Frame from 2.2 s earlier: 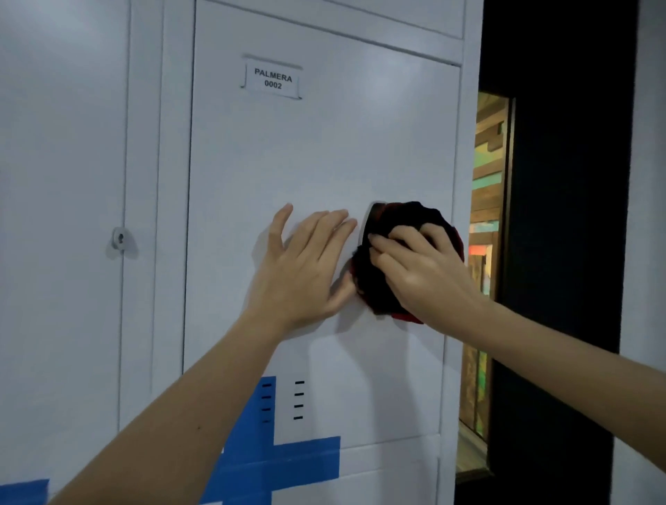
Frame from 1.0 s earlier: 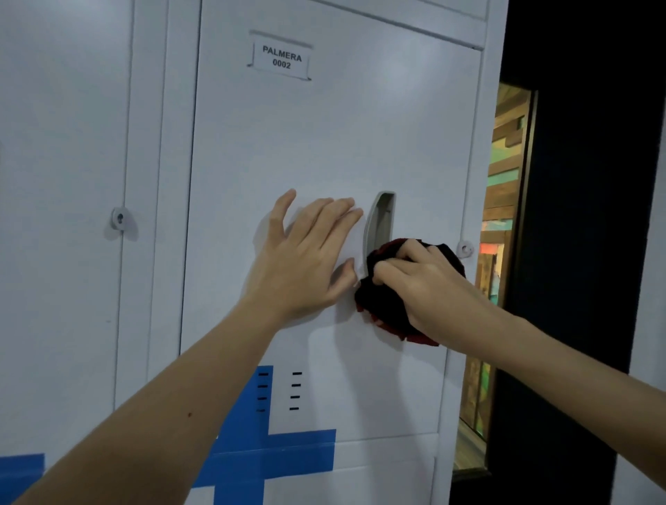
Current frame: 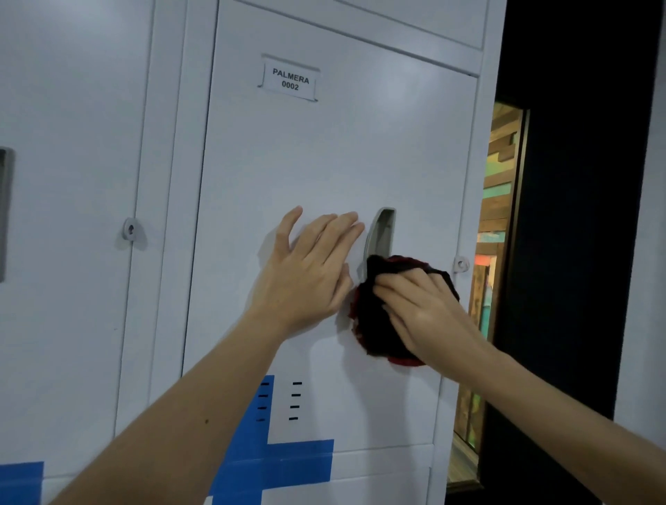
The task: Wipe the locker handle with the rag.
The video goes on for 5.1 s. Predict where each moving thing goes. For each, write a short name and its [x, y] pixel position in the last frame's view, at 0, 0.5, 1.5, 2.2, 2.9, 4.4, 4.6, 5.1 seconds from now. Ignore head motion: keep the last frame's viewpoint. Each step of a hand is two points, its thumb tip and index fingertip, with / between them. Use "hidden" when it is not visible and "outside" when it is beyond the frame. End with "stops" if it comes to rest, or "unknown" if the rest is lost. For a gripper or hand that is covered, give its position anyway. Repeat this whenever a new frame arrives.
black and red rag: [402, 309] [395, 264] [397, 264] [408, 268] [402, 311] [426, 243] [418, 289] [418, 286]
right hand: [386, 306]/[375, 289] [383, 262]/[378, 228] [394, 272]/[377, 231] [388, 262]/[378, 243] [384, 310]/[378, 295] [399, 244]/[382, 226] [394, 297]/[376, 277] [394, 292]/[375, 273]

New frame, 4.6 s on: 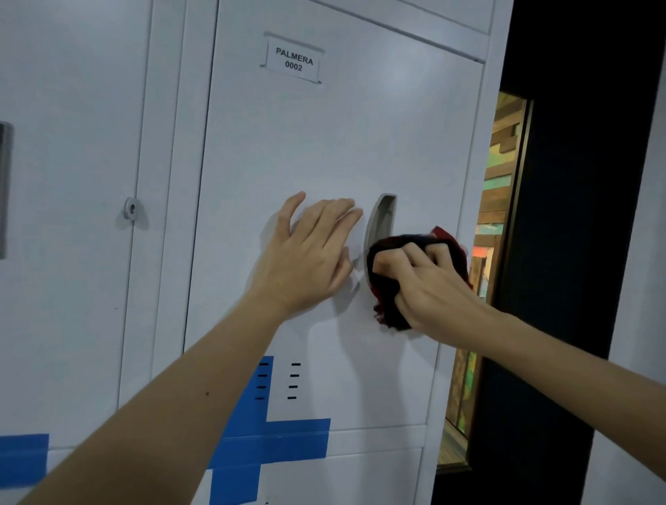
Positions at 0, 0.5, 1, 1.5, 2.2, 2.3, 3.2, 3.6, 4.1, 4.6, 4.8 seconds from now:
black and red rag: [416, 277] [416, 274] [414, 277] [403, 299] [415, 278] [397, 289] [411, 286] [395, 298] [380, 244] [383, 245] [381, 267]
left hand: [340, 239]/[344, 204] [339, 239]/[342, 203] [340, 240]/[342, 204] [339, 239]/[343, 203] [339, 238]/[342, 205] [339, 240]/[342, 206] [336, 241]/[341, 209] [337, 239]/[342, 205] [329, 229]/[331, 200] [343, 230]/[338, 197] [343, 232]/[338, 199]
right hand: [393, 284]/[375, 264] [392, 279]/[374, 260] [398, 286]/[378, 266] [395, 280]/[375, 267] [410, 268]/[406, 252] [390, 284]/[381, 271] [396, 282]/[376, 266] [383, 288]/[371, 270] [379, 226]/[381, 202] [370, 231]/[379, 205] [371, 252]/[379, 234]

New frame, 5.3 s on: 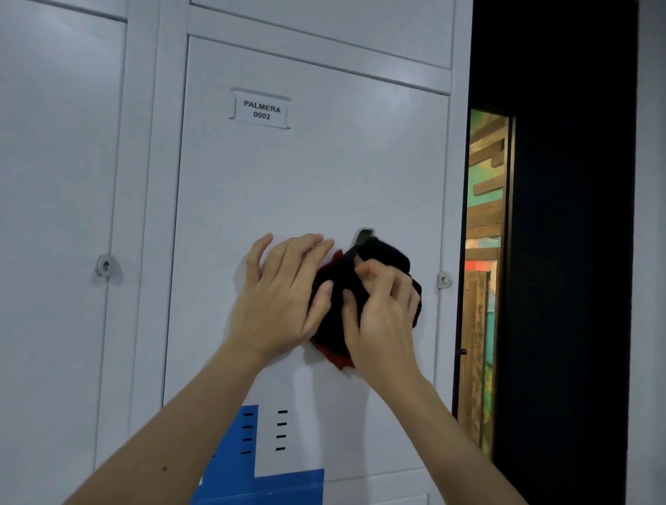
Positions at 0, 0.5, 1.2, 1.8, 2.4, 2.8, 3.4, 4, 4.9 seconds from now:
black and red rag: [364, 300] [395, 323] [382, 340] [352, 328] [362, 347] [380, 319] [366, 250] [370, 273] [374, 340]
left hand: [326, 266]/[317, 237] [327, 267]/[316, 238] [322, 272]/[318, 240] [316, 266]/[314, 238] [309, 262]/[306, 230] [311, 263]/[308, 230] [314, 261]/[309, 232] [308, 263]/[309, 234] [309, 267]/[309, 240]
right hand: [350, 290]/[358, 267] [376, 319]/[363, 303] [370, 330]/[361, 308] [350, 304]/[361, 297] [364, 324]/[363, 321] [385, 309]/[374, 301] [368, 242]/[359, 233] [365, 261]/[363, 250] [374, 338]/[361, 321]

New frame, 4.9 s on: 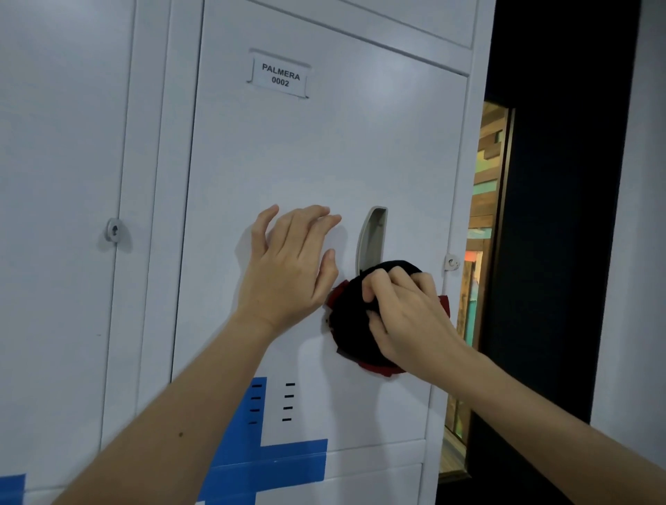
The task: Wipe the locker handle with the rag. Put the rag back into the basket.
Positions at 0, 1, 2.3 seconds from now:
black and red rag: [383, 317] [377, 313] outside
left hand: [323, 241]/[323, 214] [323, 271]/[324, 244] outside
right hand: [381, 315]/[371, 297] [374, 305]/[372, 294] outside/[374, 489]

